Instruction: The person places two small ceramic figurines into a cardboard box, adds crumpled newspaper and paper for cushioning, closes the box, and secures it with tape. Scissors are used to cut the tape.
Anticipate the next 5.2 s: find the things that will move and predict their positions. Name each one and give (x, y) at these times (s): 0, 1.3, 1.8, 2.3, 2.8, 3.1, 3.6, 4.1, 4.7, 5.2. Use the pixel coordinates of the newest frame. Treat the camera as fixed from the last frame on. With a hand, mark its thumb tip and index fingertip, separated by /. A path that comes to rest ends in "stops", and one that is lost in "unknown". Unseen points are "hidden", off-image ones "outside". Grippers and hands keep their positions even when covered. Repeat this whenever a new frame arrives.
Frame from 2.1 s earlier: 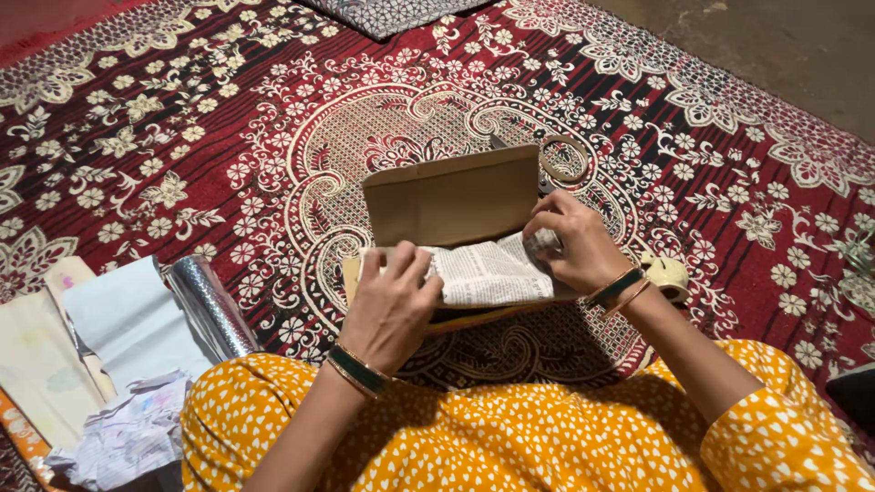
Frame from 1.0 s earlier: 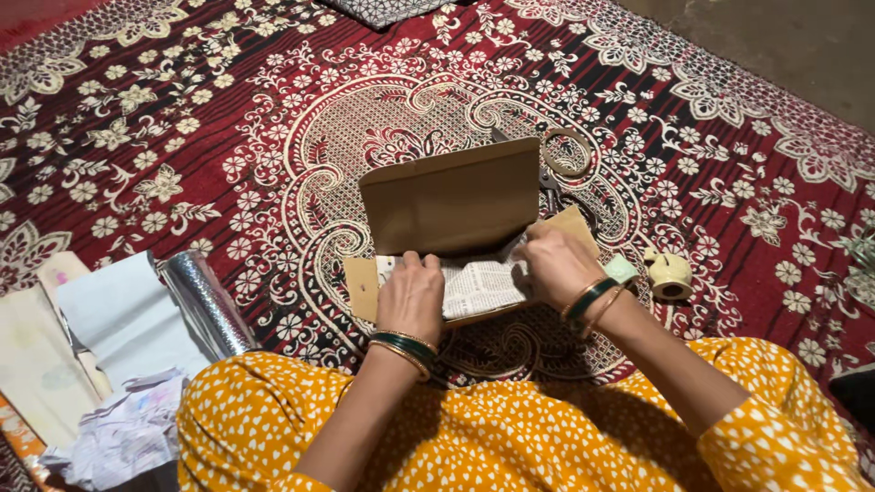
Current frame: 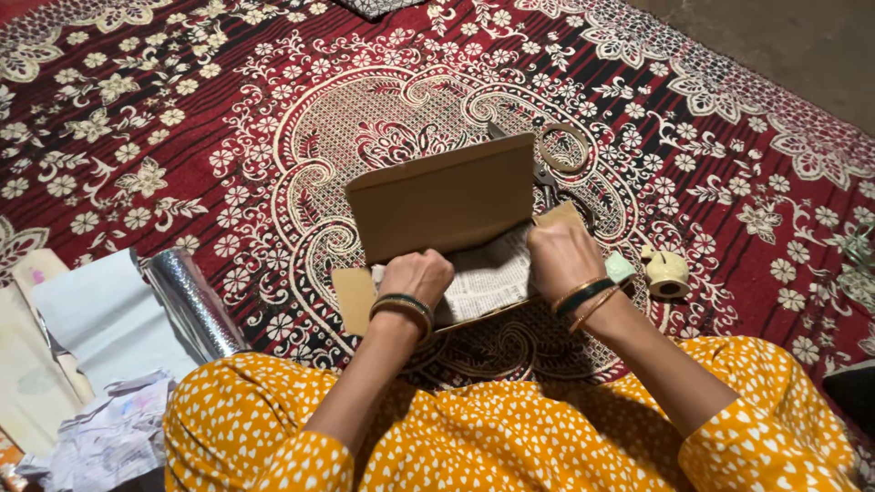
folded newspaper sheet: (481, 280) (461, 286) (441, 313) stops
crumpled paper with blue and pink marks: (112, 430) (112, 430) (112, 430) (112, 430) (112, 430) (112, 430) (112, 430) (119, 437) (104, 430) (11, 448)
left hand: (428, 270)/(429, 276) (412, 308)/(412, 290) (501, 264)/(479, 260) (597, 274)/(602, 266) (599, 269)/(595, 261) (403, 287)/(402, 270) (150, 415)/(116, 405) (154, 461)/(123, 405) (135, 449)/(127, 416) (59, 420)/(65, 387)
right hand: (554, 256)/(548, 252) (514, 256)/(497, 238) (537, 245)/(540, 241) (632, 250)/(623, 239) (602, 262)/(596, 252) (457, 278)/(453, 273) (321, 346)/(318, 340) (316, 340)/(314, 338) (152, 432)/(151, 414) (156, 409)/(123, 348)

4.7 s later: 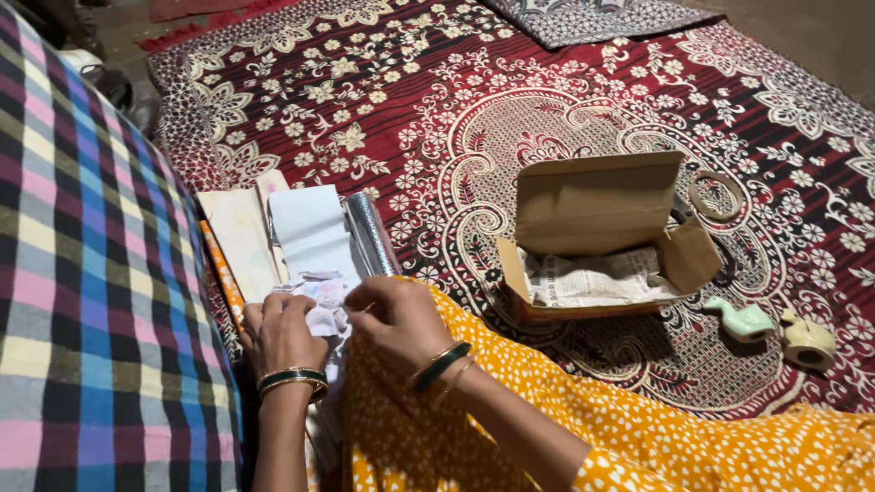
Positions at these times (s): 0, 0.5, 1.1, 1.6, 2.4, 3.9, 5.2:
crumpled white paper: hidden (356, 275) (399, 306) (428, 295) (448, 282) (425, 242) (416, 254)
crumpled paper with blue and pink marks: (317, 303) (330, 268) (382, 308) (401, 308) (260, 297) (271, 300) (271, 300)
left hand: (312, 334)/(312, 307) (319, 276)/(325, 255) (395, 243)/(388, 270) (414, 301)/(405, 264) (214, 288)/(171, 283) (363, 220)/(313, 209) (394, 274)/(388, 222)
right hand: (353, 314)/(352, 301) (369, 293)/(363, 240) (449, 289)/(455, 278) (470, 244)/(467, 256) (510, 246)/(496, 240) (497, 249)/(491, 245) (496, 252)/(479, 243)

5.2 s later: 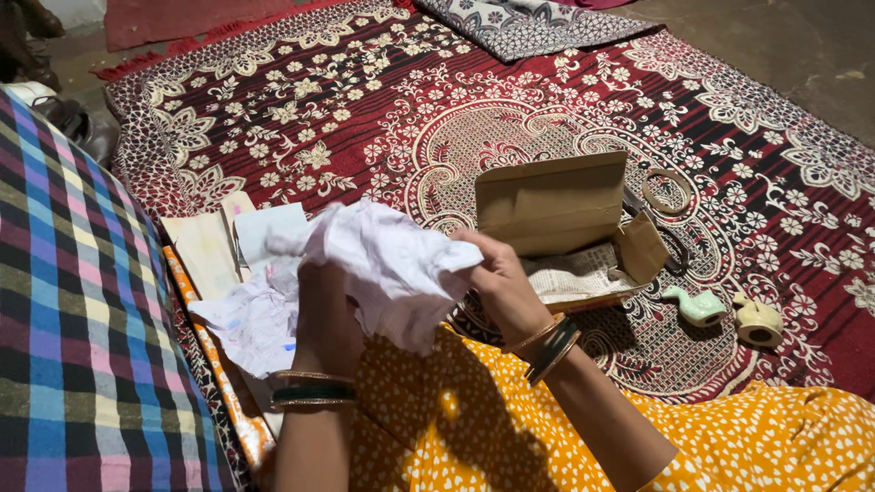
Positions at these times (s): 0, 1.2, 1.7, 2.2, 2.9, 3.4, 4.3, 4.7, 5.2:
mint green ceramic swan: (700, 306) (700, 306) (700, 306) (702, 288) (711, 283) (681, 234) (587, 265) (583, 273) (585, 275)
crumpled white paper: (386, 267) (341, 201) (329, 206) stops
left hand: (357, 287)/(348, 236) (432, 228)/(410, 212) (697, 267)/(695, 261) (698, 283)/(681, 276) (714, 290)/(708, 275) (665, 239)/(648, 227) (553, 263)/(556, 251) (558, 274)/(562, 264) (546, 250)/(550, 237)
right hand: (450, 259)/(435, 251) (598, 244)/(585, 237) (717, 247)/(703, 246) (728, 273)/(727, 268) (715, 283)/(727, 270) (681, 245)/(712, 217) (586, 273)/(608, 239) (585, 278)/(606, 249) (599, 269)/(616, 250)

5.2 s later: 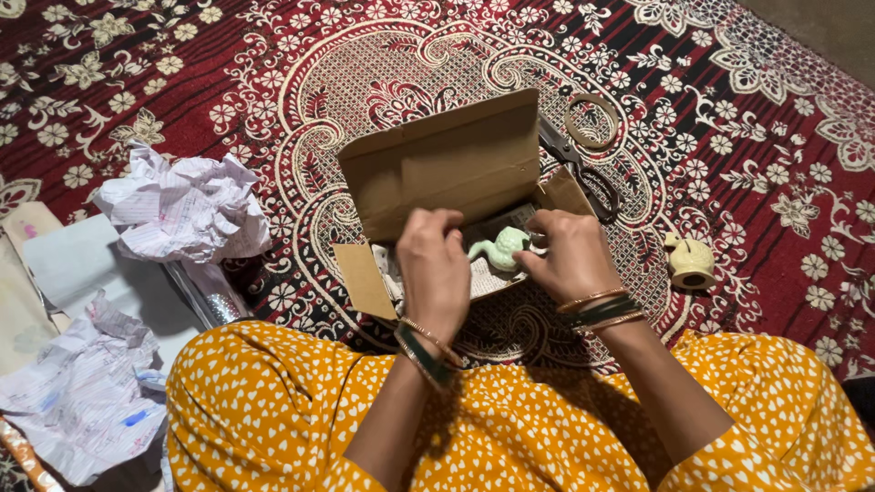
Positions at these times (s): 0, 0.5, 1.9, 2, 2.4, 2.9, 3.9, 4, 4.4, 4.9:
cream ceramic swan: (690, 262) (690, 262) (690, 262) (686, 260) (669, 249) (657, 250) (545, 221) (506, 232) (442, 249) (441, 254)
left hand: (452, 238)/(456, 222) (405, 220)/(400, 188) (480, 219)/(487, 213) (548, 238)/(556, 232) (655, 265)/(647, 254) (665, 252)/(646, 231) (534, 256)/(526, 224) (486, 258)/(477, 234) (405, 260)/(402, 244) (404, 260)/(402, 249)
right hand: (516, 252)/(532, 227) (543, 212)/(524, 182) (626, 215)/(615, 200) (637, 221)/(627, 209) (682, 237)/(680, 230) (677, 246)/(680, 240) (564, 239)/(574, 211) (522, 247)/(532, 218) (440, 276)/(451, 234) (438, 282)/(442, 221)

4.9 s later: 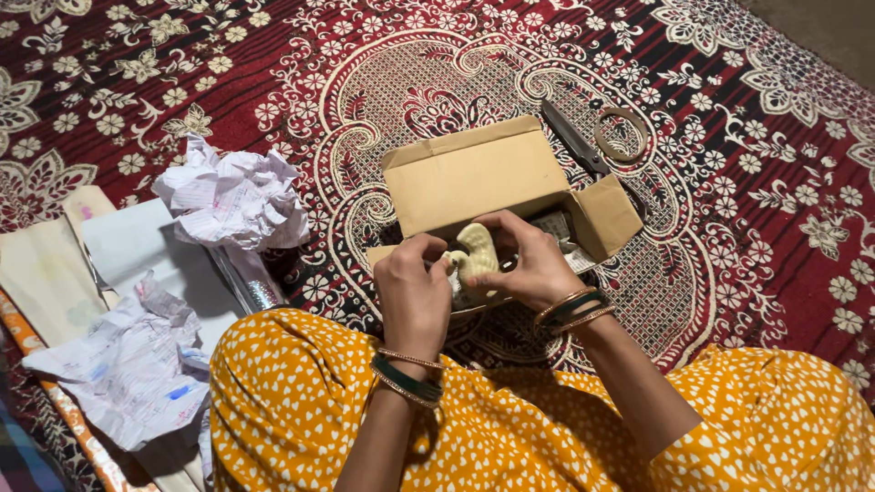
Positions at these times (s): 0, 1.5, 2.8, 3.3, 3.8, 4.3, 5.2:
cream ceramic swan: (474, 257) (465, 276) (453, 284) stops
crumpled white paper: (232, 197) (232, 197) (232, 197) (248, 207) (263, 226) (409, 146) (536, 237)
left hand: (442, 260)/(440, 249) (433, 271)/(441, 257) (396, 227)/(396, 218) (209, 242)/(172, 242) (161, 221)/(172, 213) (420, 207)/(384, 143) (515, 267)/(510, 218)
right hand: (471, 283)/(478, 225) (479, 262)/(478, 252) (488, 222)/(488, 216) (302, 245)/(304, 194) (287, 237)/(268, 226) (421, 206)/(417, 168) (536, 254)/(539, 224)

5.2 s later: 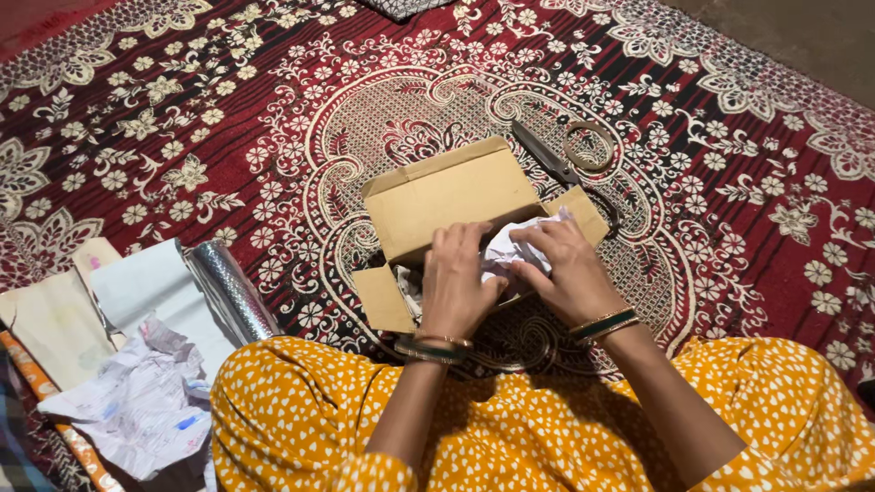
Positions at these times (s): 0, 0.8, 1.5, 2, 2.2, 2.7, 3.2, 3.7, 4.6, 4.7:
crumpled white paper: (520, 246) (524, 254) (512, 247) (483, 257) (530, 241) stops
crumpled paper with blue and pink marks: (137, 399) (137, 399) (137, 399) (137, 399) (137, 399) (117, 400) (81, 401) (145, 360) (439, 279) (434, 282)
left hand: (496, 277)/(486, 231) (492, 281)/(484, 252) (500, 257)/(470, 247) (199, 287)/(164, 302) (133, 383)/(87, 401) (146, 430)/(95, 444) (97, 407)/(51, 411) (73, 353)/outside (424, 265)/(399, 238) (417, 266)/(386, 231)
right hand: (515, 263)/(516, 234) (526, 270)/(543, 266) (530, 256)/(528, 252) (474, 255)/(477, 238) (368, 285)/(367, 276) (150, 432)/(147, 409) (130, 469)/(99, 409) (225, 321)/(206, 308) (449, 279)/(455, 255) (445, 291)/(450, 261)

